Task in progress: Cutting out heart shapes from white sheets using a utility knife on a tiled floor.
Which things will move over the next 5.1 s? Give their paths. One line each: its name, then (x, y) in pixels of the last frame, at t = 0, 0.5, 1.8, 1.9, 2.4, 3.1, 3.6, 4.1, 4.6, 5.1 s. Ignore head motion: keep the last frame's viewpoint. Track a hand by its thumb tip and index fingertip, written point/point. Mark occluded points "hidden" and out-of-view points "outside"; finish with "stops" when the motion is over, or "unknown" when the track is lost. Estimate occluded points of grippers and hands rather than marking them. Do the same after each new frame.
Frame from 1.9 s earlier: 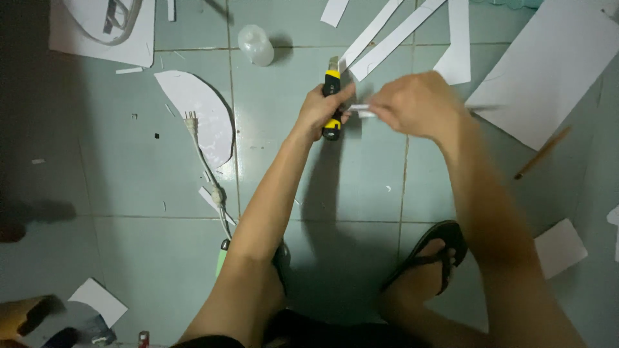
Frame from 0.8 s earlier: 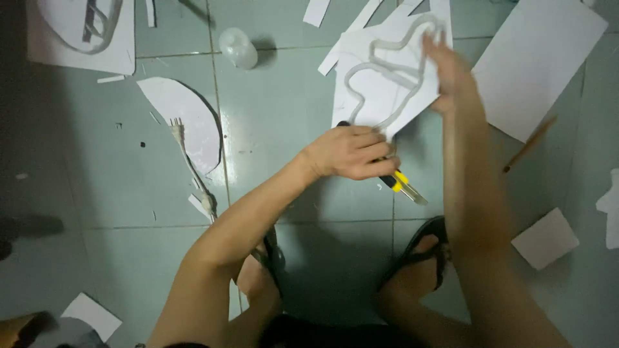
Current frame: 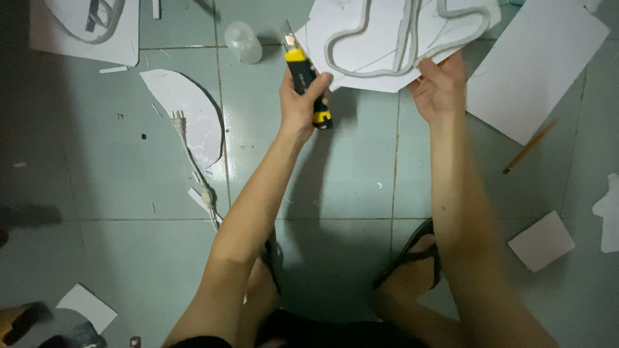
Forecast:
yellow and black utility knife: (306, 79) (322, 71) (344, 93) (346, 89) (345, 93) (352, 88) (350, 90) (361, 88) (355, 97) (374, 82)
white board with two raised heart outlines: (399, 39) (398, 87) (386, 106) (386, 104) (383, 106) (386, 112) (387, 112) (401, 117) (396, 139) (399, 137)
left hand: (329, 78)/(316, 71) (342, 85)/(332, 61) (339, 117)/(337, 97) (339, 115)/(337, 93) (337, 108)/(338, 99) (339, 105)/(341, 91) (337, 112)/(337, 92) (349, 105)/(346, 93) (348, 113)/(344, 106) (365, 94)/(362, 92)
right hand: (423, 64)/(430, 32) (409, 53)/(411, 20) (372, 78)/(385, 79) (370, 79)/(384, 81) (376, 78)/(385, 91) (376, 76)/(388, 90) (376, 78)/(389, 79) (390, 73)/(401, 78) (385, 84)/(389, 96) (408, 77)/(407, 70)

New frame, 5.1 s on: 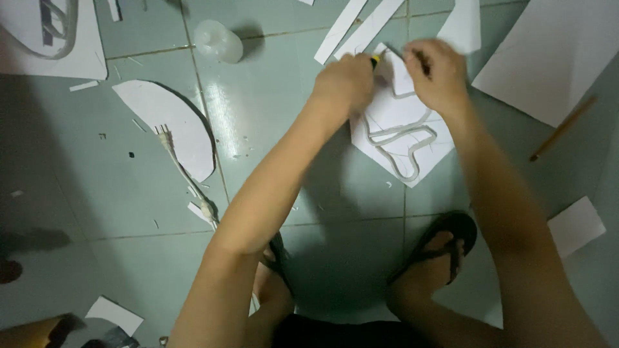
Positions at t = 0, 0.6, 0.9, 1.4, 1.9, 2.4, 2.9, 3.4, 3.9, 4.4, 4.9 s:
yellow and black utility knife: (371, 65) (375, 63) (380, 80) (400, 61) (396, 68) (390, 80) (378, 90) (341, 126) (319, 96) (294, 121) (294, 121)
white board with two raised heart outlines: (401, 126) (408, 128) (415, 139) (419, 137) (421, 137) (420, 135) (417, 133) (411, 135) (406, 137) (403, 157) (406, 142)
left hand: (362, 79)/(358, 77) (364, 75)/(356, 75) (363, 103)/(362, 98) (380, 88)/(378, 86) (365, 90)/(367, 84) (365, 101)/(365, 95) (354, 114)/(353, 106) (327, 141)/(321, 130) (312, 120)/(310, 92) (372, 115)/(364, 111) (370, 113)/(366, 117)
right hand: (410, 58)/(408, 49) (356, 119)/(392, 63) (367, 142)/(393, 78) (363, 133)/(404, 71) (367, 140)/(397, 86) (369, 140)/(390, 82) (369, 139)/(394, 85) (364, 131)/(393, 83) (368, 116)/(402, 72) (398, 74)/(398, 95) (411, 82)/(409, 107)

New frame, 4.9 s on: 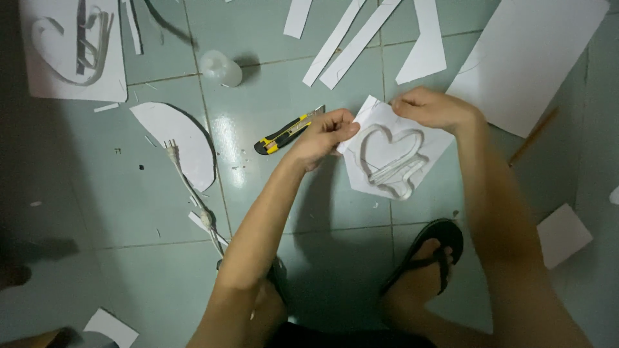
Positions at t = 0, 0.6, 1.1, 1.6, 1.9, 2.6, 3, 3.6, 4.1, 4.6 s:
yellow and black utility knife: (288, 131) (288, 131) (288, 131) (288, 131) (288, 131) (296, 124) (331, 118) (356, 111) (351, 101) (320, 140)
white board with two raised heart outlines: (395, 151) (399, 156) (392, 143) (387, 145) (385, 141) (387, 127) (369, 148) (373, 148) (374, 144) (374, 141)
notched white offcut strip: hidden hidden hidden hidden (309, 93) (309, 57) stops
left hand: (358, 124)/(356, 129) (357, 136)/(356, 135) (340, 99)/(338, 113) (342, 93)/(335, 116) (302, 78)/(309, 101) (286, 129)/(285, 117) (323, 133)/(324, 118) (343, 127)/(348, 117) (339, 130)/(341, 118) (313, 167)/(311, 156)
right hand: (397, 96)/(397, 119) (383, 123)/(377, 130) (370, 111)/(379, 126) (376, 89)/(393, 116) (383, 89)/(392, 106) (420, 68)/(416, 56) (414, 100)/(404, 95) (407, 119)/(404, 109) (409, 151)/(406, 107) (407, 149)/(404, 105)

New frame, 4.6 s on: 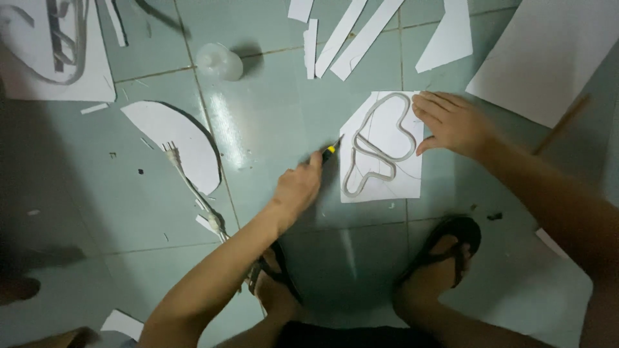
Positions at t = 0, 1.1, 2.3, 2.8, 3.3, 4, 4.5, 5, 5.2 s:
yellow and black utility knife: (325, 156) (287, 149) (287, 149) (287, 149) (287, 149) (296, 126) (402, 129) (405, 123) (407, 123)
white board with two raised heart outlines: (381, 147) (407, 149) (438, 161) (434, 155) (431, 137) (420, 140) (417, 144) stops
thin white offcut strip: hidden hidden (401, 130) (354, 156) (312, 179) stops
left hand: (316, 173)/(314, 160) (367, 131)/(358, 117) (389, 120)/(393, 133) (366, 114)/(363, 105) (379, 128)/(379, 132) (283, 135)/(277, 112) (369, 132)/(376, 123) (378, 132)/(382, 116) (377, 132)/(382, 116)
right hand: (416, 155)/(415, 109) (453, 120)/(447, 133) (499, 88)/(463, 103) (479, 95)/(456, 118) (552, 94)/(488, 84) (425, 154)/(431, 134) (410, 143)/(412, 120) (413, 138)/(422, 108) (406, 152)/(420, 100)

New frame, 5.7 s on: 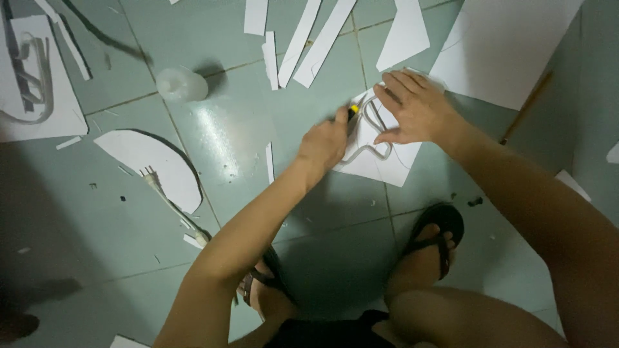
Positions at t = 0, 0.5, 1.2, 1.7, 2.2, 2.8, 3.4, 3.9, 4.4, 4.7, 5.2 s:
yellow and black utility knife: (349, 115) (318, 152) (290, 125) (290, 125) (290, 125) (346, 122) (360, 119) (364, 114) (325, 150) (307, 158) (275, 130)
white board with two raised heart outlines: (383, 130) (378, 135) (379, 153) (381, 146) (388, 134) (395, 129) (395, 131) (398, 129) (397, 131) (395, 130) (400, 127)
small triangular white offcut: hidden hidden hidden (324, 71) (263, 71) stops
left hand: (338, 132)/(340, 115) (310, 159)/(313, 144) (373, 113)/(366, 116) (311, 77)/(316, 77) (242, 67)/(248, 62) (322, 135)/(326, 127) (337, 132)/(341, 122) (343, 129)/(347, 116) (306, 160)/(311, 147) (291, 166)/(294, 150) (365, 107)/(353, 92)
right hand: (374, 141)/(375, 87) (377, 141)/(380, 81) (374, 160)/(394, 105) (381, 148)/(389, 90) (387, 132)/(398, 70) (391, 162)/(381, 122) (386, 156)/(379, 121) (383, 156)/(390, 120) (385, 156)/(391, 120) (390, 158)/(394, 122) (468, 103)/(463, 113)

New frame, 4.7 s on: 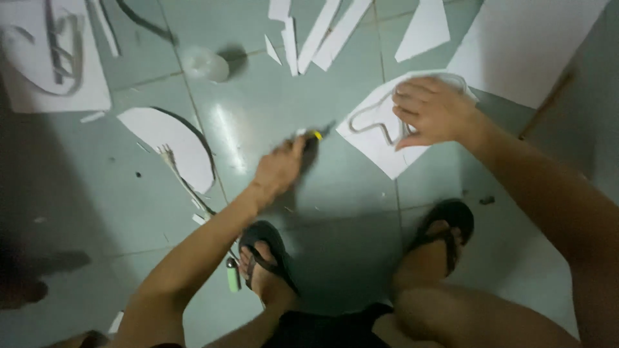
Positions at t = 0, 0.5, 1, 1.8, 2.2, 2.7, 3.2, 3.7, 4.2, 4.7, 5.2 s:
yellow and black utility knife: (309, 141) (277, 109) (277, 109) (277, 109) (277, 109) (312, 101) (343, 79) (381, 88) (383, 76) (383, 74) (360, 93)
white board with two raised heart outlines: (402, 118) (408, 116) (436, 102) (426, 122) (422, 117) (393, 123) (386, 129) (387, 133) (387, 126) stops
pointed white offcut sliver: hidden hidden hidden (365, 108) (340, 69) (348, 92) (354, 88) (349, 66) stops
left hand: (294, 150)/(298, 134) (374, 93)/(361, 78) (385, 99)/(391, 103) (348, 98)/(359, 101) (305, 84)/(308, 48) (308, 113)/(305, 88) (337, 87)/(340, 68) (369, 95)/(375, 76) (383, 85)/(375, 72) (373, 92)/(371, 79) (353, 113)/(353, 89)
right hand: (395, 147)/(401, 110) (481, 92)/(476, 105) (498, 72)/(476, 64) (471, 63)/(453, 71) (473, 72)/(458, 81) (427, 94)/(443, 63) (410, 104)/(420, 72) (409, 97)/(423, 57) (403, 104)/(421, 53) (362, 129)/(411, 61) (366, 128)/(413, 60)

